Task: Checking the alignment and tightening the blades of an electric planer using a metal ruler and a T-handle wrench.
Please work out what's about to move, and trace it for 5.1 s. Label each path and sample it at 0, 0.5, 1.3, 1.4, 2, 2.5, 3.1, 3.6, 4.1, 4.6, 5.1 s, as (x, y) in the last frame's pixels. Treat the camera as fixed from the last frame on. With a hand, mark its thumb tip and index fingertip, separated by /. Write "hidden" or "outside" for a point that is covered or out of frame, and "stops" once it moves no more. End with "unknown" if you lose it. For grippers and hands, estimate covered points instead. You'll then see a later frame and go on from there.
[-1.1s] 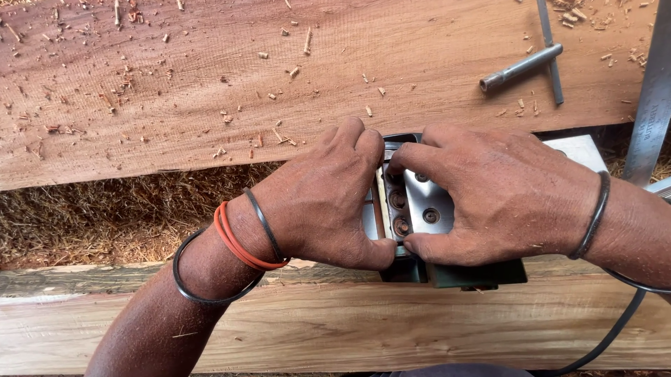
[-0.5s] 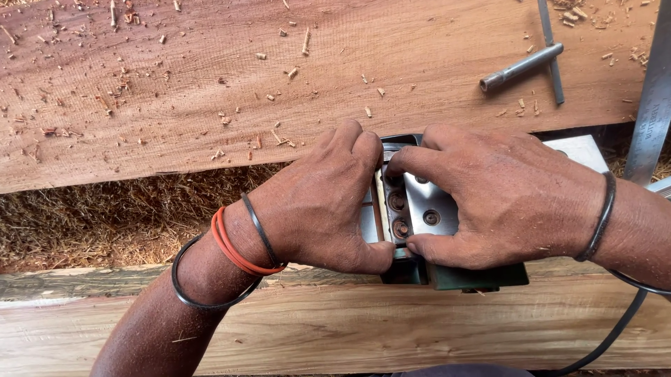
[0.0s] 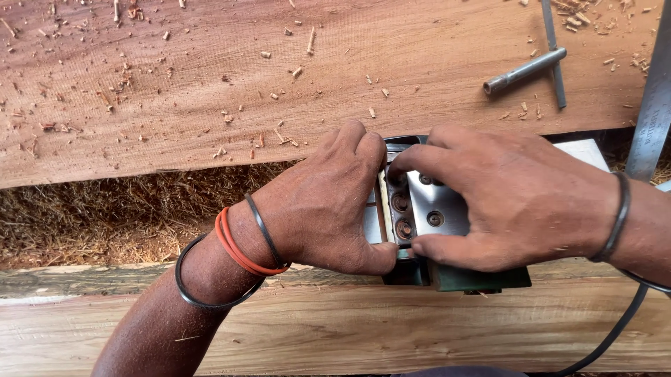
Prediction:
green electric planer with silver base: (445, 218) (432, 221) (426, 225) stops
left hand: (394, 246)/(371, 168) (383, 245)/(363, 177) (384, 254)/(362, 185) (383, 255)/(361, 186) (388, 258)/(363, 183) (382, 256)/(366, 183) (382, 255)/(365, 182) (382, 255)/(365, 181) (383, 252)/(363, 185) (384, 256)/(364, 179) (382, 250)/(364, 172)
right hand: (427, 244)/(412, 171) (413, 242)/(414, 226) (400, 241)/(407, 232) (399, 242)/(401, 229) (406, 234)/(409, 222) (406, 216)/(414, 202) (389, 215)/(397, 202) (401, 213)/(404, 202) (395, 212)/(402, 197) (401, 192)/(400, 174) (395, 181)/(402, 165)

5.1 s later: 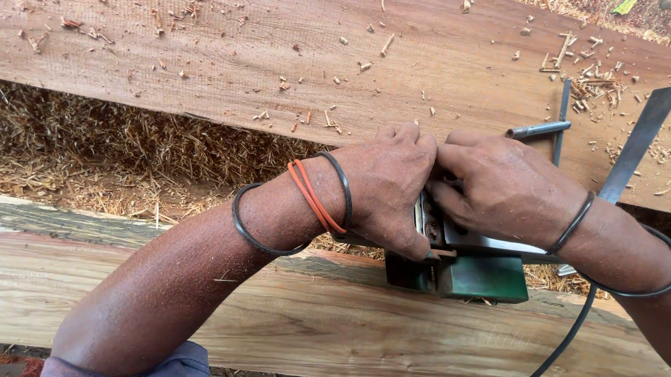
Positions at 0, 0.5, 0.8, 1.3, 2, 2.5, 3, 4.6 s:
green electric planer with silver base: (461, 231) (463, 231) (462, 230) (458, 228) (459, 227) (461, 228) (464, 224) (419, 199)
left hand: (421, 247)/(414, 174) (422, 246)/(412, 177) (422, 247)/(413, 175) (419, 242)/(409, 173) (419, 241)/(409, 173) (423, 241)/(410, 170) (422, 234)/(413, 167) (361, 223)/(379, 194)

